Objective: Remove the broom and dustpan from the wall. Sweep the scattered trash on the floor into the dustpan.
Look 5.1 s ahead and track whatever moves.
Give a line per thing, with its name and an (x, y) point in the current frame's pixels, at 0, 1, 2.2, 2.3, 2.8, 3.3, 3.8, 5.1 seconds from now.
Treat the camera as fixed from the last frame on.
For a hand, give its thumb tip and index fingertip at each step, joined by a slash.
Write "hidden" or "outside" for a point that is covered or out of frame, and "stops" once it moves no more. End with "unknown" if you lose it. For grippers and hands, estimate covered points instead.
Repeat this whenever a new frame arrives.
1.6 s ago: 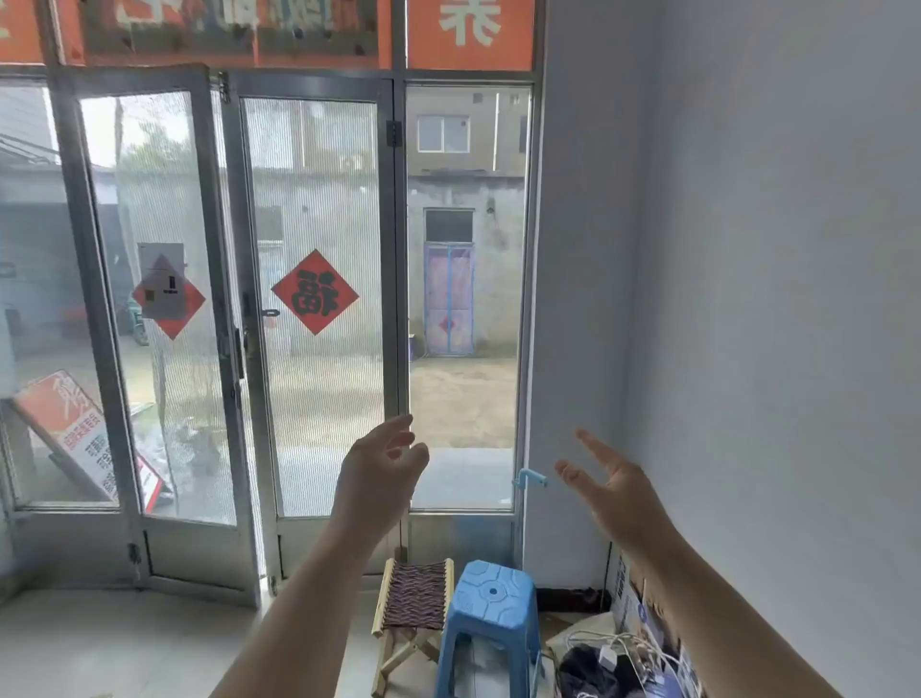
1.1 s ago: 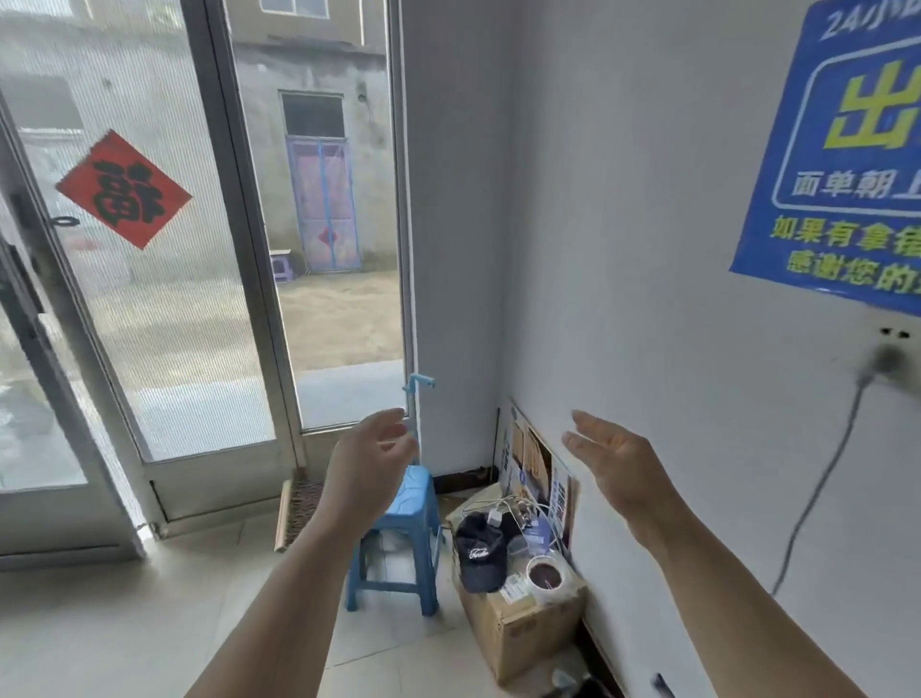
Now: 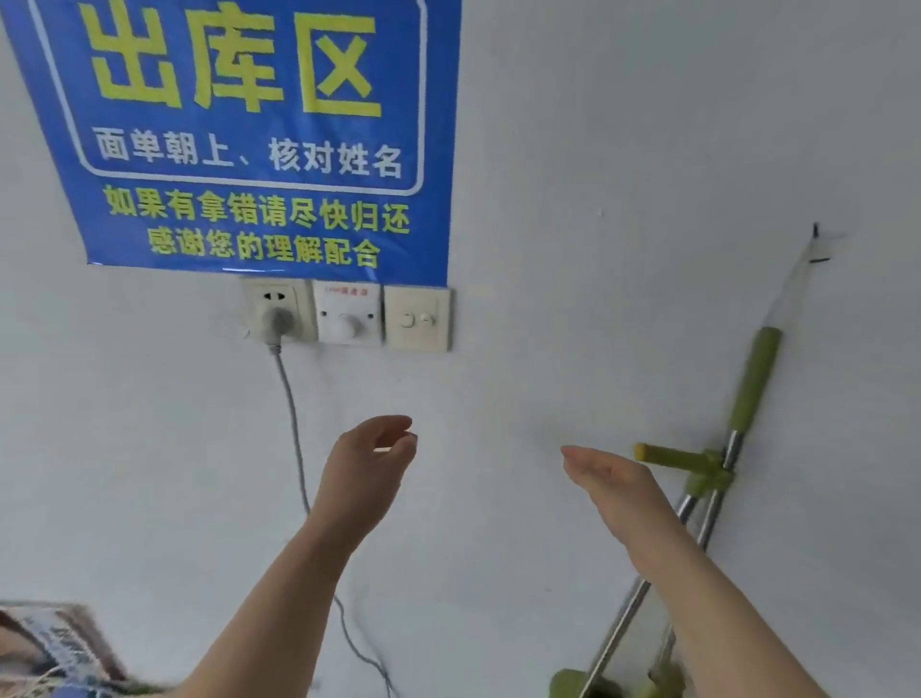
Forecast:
green broom with steel pole: (715, 504) (715, 504) (740, 494) (724, 499) (672, 555) (577, 629) outside outside
green long-handled dustpan: (627, 612) (691, 552) (685, 540) (682, 546) (643, 598) outside outside outside
left hand: (406, 437)/(409, 417) (673, 457)/(649, 442) (669, 459)/(665, 462) (667, 457)/(665, 461) (634, 498)/(628, 506) (546, 561)/(532, 608) outside unknown
right hand: (563, 457)/(558, 443) (804, 351)/(796, 338) (822, 266)/(819, 268) (808, 295)/(805, 298) (711, 396)/(702, 427) (577, 460)/(577, 493) (423, 539)/(434, 584) outside

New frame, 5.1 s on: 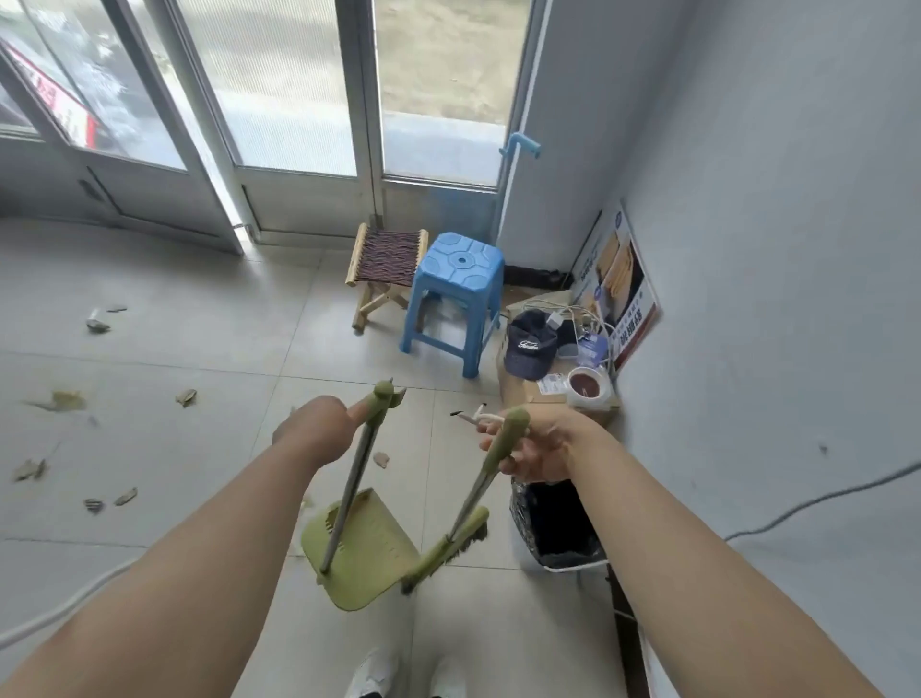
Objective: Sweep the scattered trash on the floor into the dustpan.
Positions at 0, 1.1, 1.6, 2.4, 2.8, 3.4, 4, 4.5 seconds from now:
green broom with steel pole: (469, 507) (243, 489) (157, 501) (177, 422) (296, 420) (210, 391) (163, 326) (38, 351)
green long-handled dustpan: (348, 518) (76, 622) outside (22, 563) (104, 508) (82, 458) (3, 430) outside
long twisted strip of brown tape: hidden (180, 472) (118, 482) (199, 431) (199, 431) (199, 431) (199, 431) (153, 434)
left hand: (363, 405)/(338, 439) (10, 485)/outside outside outside (34, 455)/(42, 495) (13, 422)/(24, 460) outside outside
right hand: (487, 434)/(479, 438) (261, 461)/(265, 461) (134, 467)/(138, 464) (204, 399)/(200, 399) (304, 403)/(301, 404) (201, 375)/(204, 372) (174, 324)/(169, 322) (21, 337)/(15, 331)

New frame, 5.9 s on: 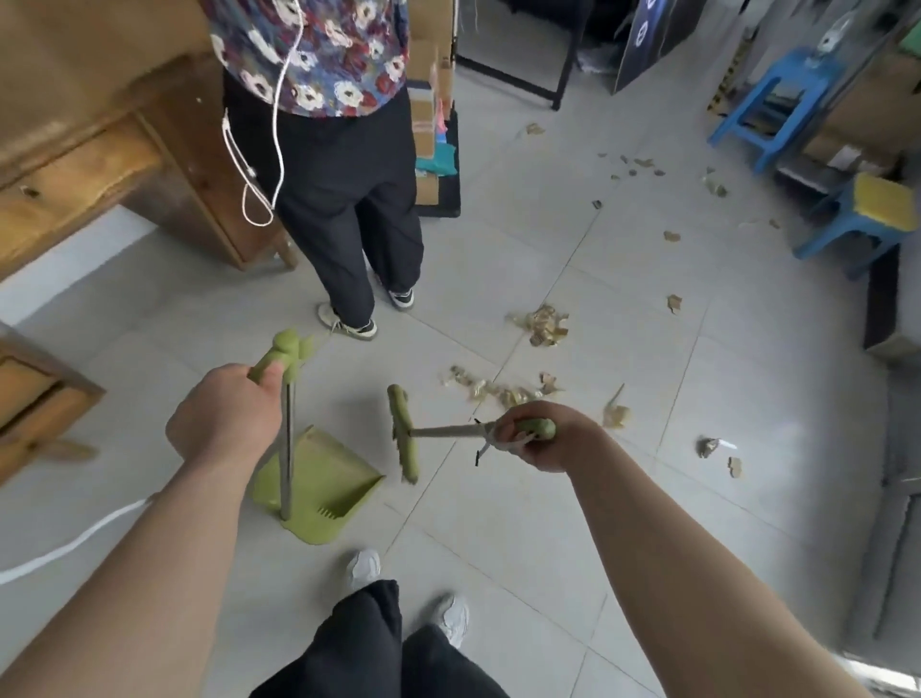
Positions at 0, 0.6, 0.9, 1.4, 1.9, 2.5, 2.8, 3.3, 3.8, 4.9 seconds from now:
green broom with steel pole: (449, 430) (479, 409) (519, 384) (510, 346) (609, 295) (646, 303) (673, 344) (740, 321) (814, 352) (751, 305)
green long-handled dustpan: (302, 468) (308, 446) (346, 409) (412, 354) (507, 322) (567, 319) (588, 310) (632, 307) (670, 297) (650, 228)
long twisted strip of brown tape: (507, 393) (507, 393) (526, 370) (543, 321) (610, 322) (677, 315) (677, 315) (684, 335) (655, 347) (655, 347)
brown scrap with clear tape tail: (616, 413) (616, 413) (616, 413) (616, 413) (616, 413) (616, 413) (616, 413) (740, 333) hidden hidden
left hand: (264, 355)/(254, 392) (246, 353)/(241, 390) (295, 310)/(285, 350) (374, 276)/(365, 311) (466, 252)/(456, 283) (543, 237)/(529, 263) (570, 233)/(555, 262) (619, 229)/(605, 255) (693, 227)/(664, 247) (687, 184)/(660, 193)
right hand: (500, 431)/(495, 426) (525, 405)/(520, 400) (548, 398)/(550, 391) (554, 345)/(548, 347) (654, 285)/(653, 283) (702, 300)/(692, 304) (727, 339)/(718, 343) (769, 336)/(764, 334) (866, 367)/(861, 365) (791, 334)/(798, 335)

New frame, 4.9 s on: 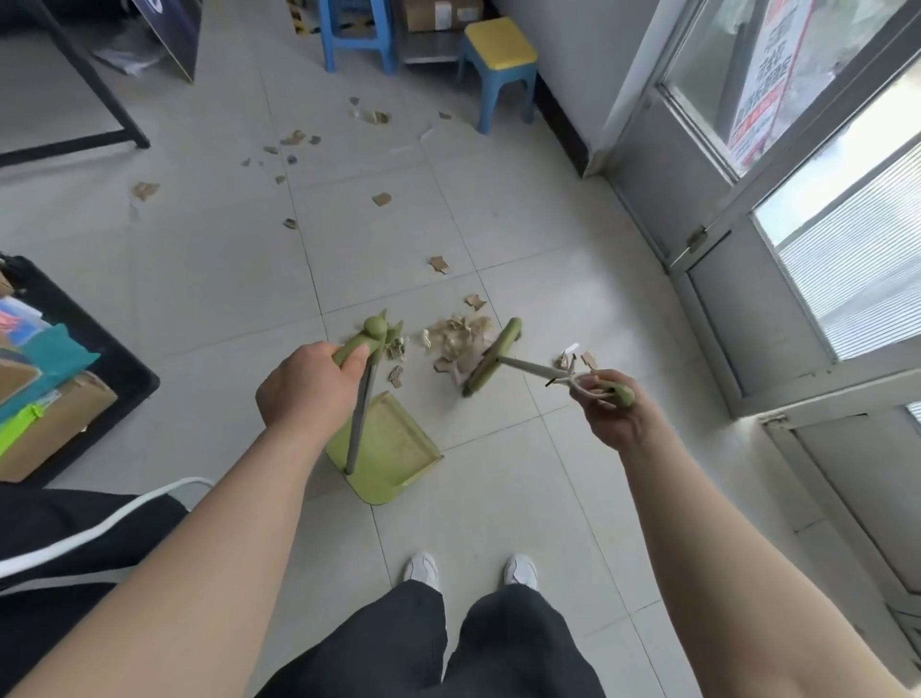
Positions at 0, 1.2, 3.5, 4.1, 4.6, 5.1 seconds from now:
green broom with steel pole: (530, 368) (614, 275) (375, 279) (325, 190) (275, 230) (297, 212)
green long-handled dustpan: (371, 432) (505, 318) (225, 302) (219, 315) (225, 306) (253, 291)
crumpled wad of brown tape: (372, 345) (372, 345) (372, 345) (372, 345) (372, 345) (276, 206)
left hand: (358, 339)/(340, 375) (480, 240)/(454, 266) (176, 226)/(179, 260) (138, 245)/(139, 281) (132, 255)/(143, 294) (168, 253)/(182, 284)
right hand: (585, 379)/(591, 373) (638, 262)/(640, 257) (386, 249)/(382, 241) (345, 182)/(347, 176) (304, 201)/(303, 196) (315, 182)/(312, 173)

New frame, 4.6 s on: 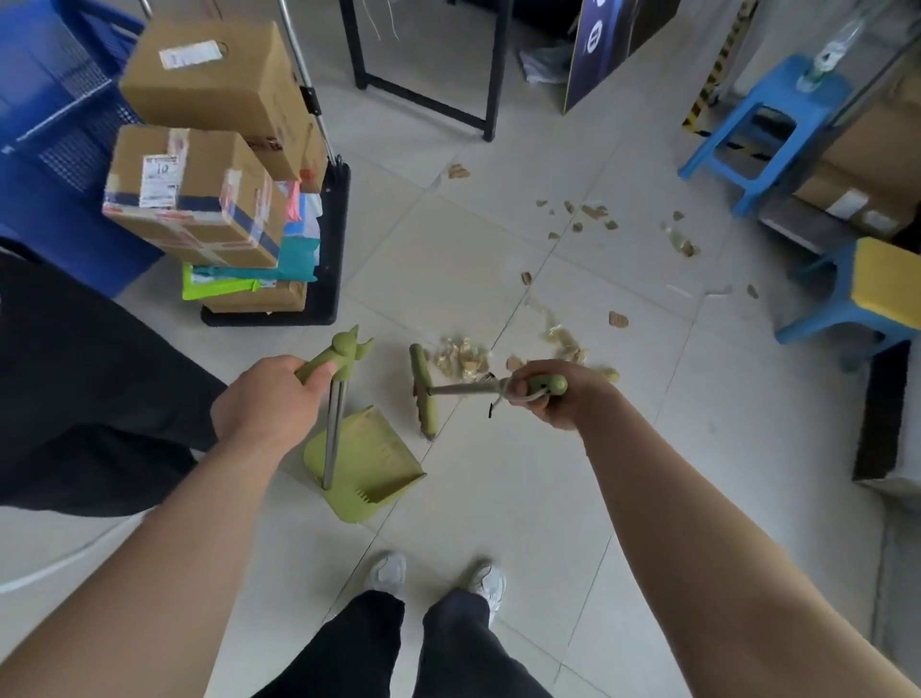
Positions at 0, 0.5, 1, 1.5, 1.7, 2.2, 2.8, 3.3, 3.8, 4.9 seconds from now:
green broom with steel pole: (463, 389) (505, 367) (601, 350) (753, 388) (781, 427) (693, 363) (726, 277) (826, 348) (849, 264) (903, 177)
green long-handled dustpan: (350, 448) (382, 455) (478, 423) (563, 389) (581, 366) (575, 288) (593, 226) (692, 222) (774, 218) (812, 123)
crumpled wad of brown tape: (460, 358) (491, 350) (596, 330) (582, 356) (582, 356) (582, 356) (570, 301) (595, 293) stops
left hand: (324, 354)/(307, 381) (352, 369)/(338, 402) (450, 336)/(435, 359) (575, 302)/(550, 322) (600, 280)/(572, 302) (591, 215)/(566, 234) (623, 158)/(592, 180) (720, 148)/(682, 169) (796, 140)/(762, 162) (828, 64)/(803, 84)
right hand: (513, 383)/(515, 382) (546, 352)/(550, 349) (631, 356)/(638, 355) (814, 407)/(813, 409) (826, 435)/(836, 437) (711, 341)/(719, 335) (759, 292)/(764, 289) (837, 346)/(850, 341) (895, 280)/(886, 281) outside

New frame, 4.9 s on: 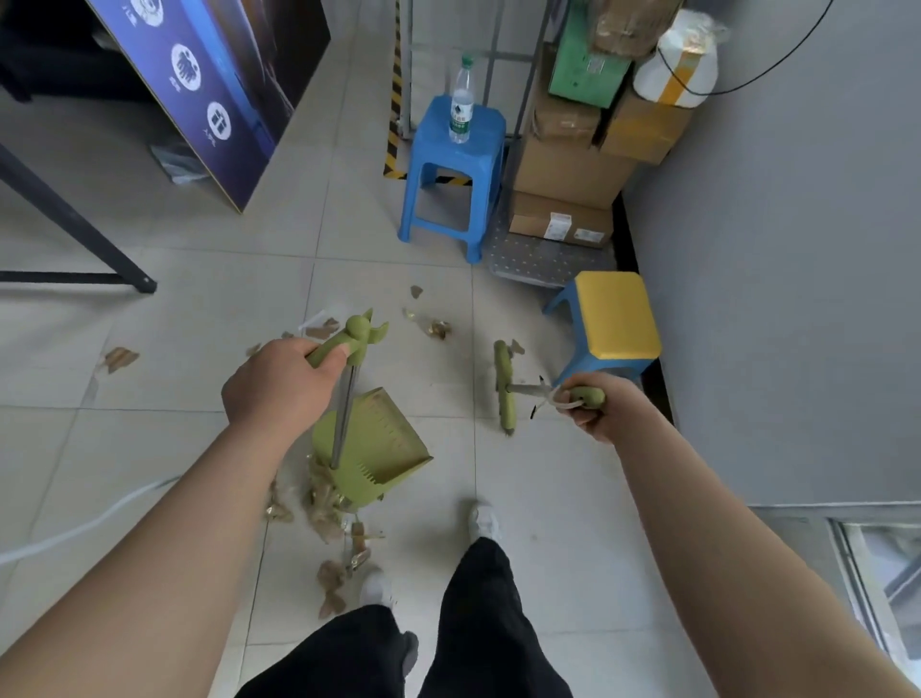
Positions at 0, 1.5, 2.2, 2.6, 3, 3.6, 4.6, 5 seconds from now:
green broom with steel pole: (530, 390) (485, 262) (430, 323) (454, 268) (433, 225) (344, 237) (395, 377) (445, 366)
green long-handled dustpan: (360, 432) (379, 372) (349, 401) (332, 382) (317, 321) (298, 342) (441, 545) (467, 553)
crumpled wad of brown tape: (324, 496) (324, 496) (324, 496) (324, 496) (324, 496) hidden (378, 476) (411, 482)
left hand: (339, 339)/(325, 369) (311, 317)/(315, 356) (264, 342)/(273, 380) (251, 319)/(257, 363) (232, 285)/(249, 324) (194, 341)/(227, 379) (330, 596)/(373, 621) (363, 610)/(405, 641)
right hand: (564, 389)/(567, 386) (504, 258)/(506, 259) (459, 315)/(457, 316) (475, 269)/(474, 275) (432, 209)/(434, 200) (317, 234)/(315, 230) (410, 333)/(414, 331) (443, 355)/(444, 354)

